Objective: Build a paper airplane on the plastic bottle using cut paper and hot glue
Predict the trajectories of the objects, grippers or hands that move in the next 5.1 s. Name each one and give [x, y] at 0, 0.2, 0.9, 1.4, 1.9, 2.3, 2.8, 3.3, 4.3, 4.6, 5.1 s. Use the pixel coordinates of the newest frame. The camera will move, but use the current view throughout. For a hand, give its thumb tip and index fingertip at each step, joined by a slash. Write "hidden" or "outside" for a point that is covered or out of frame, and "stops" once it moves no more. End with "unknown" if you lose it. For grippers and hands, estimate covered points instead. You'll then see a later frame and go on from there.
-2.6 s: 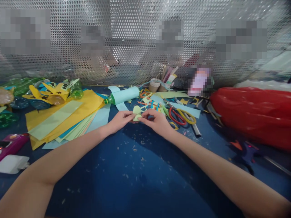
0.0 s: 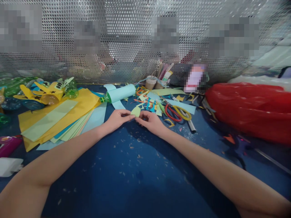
light green rounded paper cutout: [135, 112] [136, 111] [137, 112] [137, 110] [136, 108] [135, 109] [134, 111] [133, 112] [134, 116] [132, 115] [133, 120]
left hand: [135, 117]/[134, 119] [135, 116]/[134, 117] [135, 117]/[134, 118] [135, 115]/[132, 116] [134, 113]/[132, 116] [132, 109]/[132, 112] [131, 108]/[131, 113] [134, 113]/[131, 113] [133, 112]/[131, 106] [133, 115]/[133, 106] [131, 117]/[134, 118]
right hand: [135, 119]/[140, 121] [135, 118]/[141, 120] [135, 118]/[141, 121] [135, 115]/[140, 119] [138, 112]/[140, 117] [137, 114]/[139, 117] [136, 114]/[139, 118] [137, 115]/[139, 113] [136, 118]/[139, 116] [136, 119]/[138, 117] [144, 108]/[145, 107]

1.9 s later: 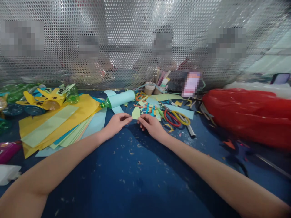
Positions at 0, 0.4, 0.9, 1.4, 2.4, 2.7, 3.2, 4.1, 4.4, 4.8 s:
light green rounded paper cutout: [136, 113] [134, 115] [133, 116] [133, 117] [134, 121] [132, 121] [132, 125] [131, 122] stops
small light green paper rectangle: hidden hidden hidden hidden hidden hidden hidden [158, 105] [162, 101] [163, 95]
left hand: [133, 118]/[132, 121] [132, 115]/[132, 117] [130, 113]/[131, 118] [134, 118]/[131, 119] [133, 117]/[131, 111] [132, 121]/[133, 111] [131, 123]/[134, 123] [126, 114]/[129, 113] [129, 116]/[131, 115] [129, 116]/[130, 114]
right hand: [138, 117]/[139, 122] [136, 119]/[139, 122] [136, 120]/[139, 123] [137, 120]/[138, 118] [136, 124]/[138, 122] [136, 124]/[138, 122] [143, 113]/[144, 112] [164, 104]/[164, 105] [170, 100]/[169, 99] [170, 95]/[169, 94]

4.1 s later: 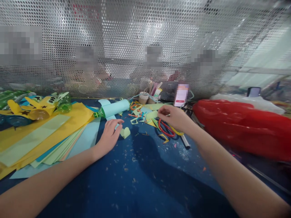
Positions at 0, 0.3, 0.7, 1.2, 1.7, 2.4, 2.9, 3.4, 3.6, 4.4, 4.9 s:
small light green paper rectangle: [152, 115] [156, 111] [156, 106] [127, 126] [130, 135] [134, 144] [135, 145] [137, 134] [144, 124] [145, 120] hidden
left hand: [120, 124]/[124, 123] [123, 127]/[125, 126] [123, 127]/[125, 125] [123, 126]/[119, 124] [126, 130]/[123, 124] [126, 133]/[122, 138] [126, 133]/[122, 139] [126, 132]/[120, 137] [126, 132]/[120, 138] [129, 135]/[122, 138] [127, 134]/[122, 138]
right hand: [158, 115]/[158, 116] [163, 111]/[162, 110] [163, 106]/[162, 105] [135, 132]/[132, 134] [131, 131]/[132, 132] [130, 138]/[140, 143] [130, 139]/[136, 143] [137, 129]/[140, 134] [147, 121]/[146, 122] [141, 127]/[143, 124] [137, 119]/[136, 112]

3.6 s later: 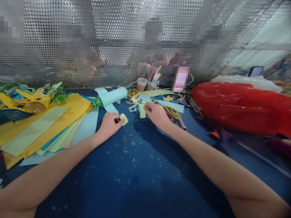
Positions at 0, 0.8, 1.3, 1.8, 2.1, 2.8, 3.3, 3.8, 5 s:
long jagged light green paper scrap: hidden hidden hidden hidden hidden [132, 93] [137, 86] [137, 98] [138, 105]
left hand: [124, 119]/[119, 125] [128, 122]/[121, 125] [126, 121]/[120, 125] [124, 119]/[119, 125] [124, 119]/[119, 125] [124, 119]/[118, 125] [121, 118]/[122, 117] [125, 121]/[124, 115] [124, 121]/[123, 115]
right hand: [145, 108]/[144, 108] [139, 113]/[141, 111] [135, 106]/[134, 99] [129, 94]/[129, 94] unknown

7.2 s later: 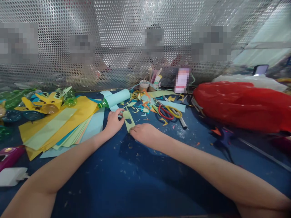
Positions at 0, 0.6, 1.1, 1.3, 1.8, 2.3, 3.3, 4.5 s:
long jagged light green paper scrap: [130, 122] [134, 124] [136, 122] [136, 122] [137, 124] [137, 124] [139, 129] [167, 96]
light green pen: hidden hidden hidden [156, 108] [157, 97] [142, 110] [154, 112] [172, 101]
left hand: [122, 118]/[125, 111] [129, 120]/[130, 115] [141, 138]/[143, 138] [141, 138]/[143, 138] [140, 137]/[143, 136] [132, 118]/[133, 111] [135, 133]/[144, 129] [129, 117]/[130, 117]
right hand: [137, 134]/[135, 136] [147, 114]/[149, 116] [153, 109]/[157, 108] [156, 110]/[158, 109] [158, 104]/[159, 102] [144, 105]/[146, 106] [150, 101]/[151, 109] [166, 82]/[169, 90]

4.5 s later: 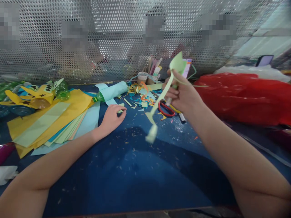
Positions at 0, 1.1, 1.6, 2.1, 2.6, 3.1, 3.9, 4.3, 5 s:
long jagged light green paper scrap: [167, 87] [137, 143] stops
light green pen: [172, 94] [147, 103] [140, 111] [143, 114] [142, 114] [145, 107] [143, 113] [143, 112] [146, 111]
left hand: [125, 111]/[127, 111] [136, 126]/[136, 122] [132, 117]/[132, 115] [133, 119]/[133, 120] [135, 119]/[135, 119] [131, 126]/[136, 123] [133, 130]/[136, 124] stops
right hand: [166, 71]/[169, 81] [144, 98]/[145, 103] [135, 110]/[138, 111] [131, 113]/[138, 114] [132, 113]/[138, 115] [142, 102]/[144, 107] [135, 110]/[140, 113] [136, 110]/[141, 112] [143, 109]/[147, 110]

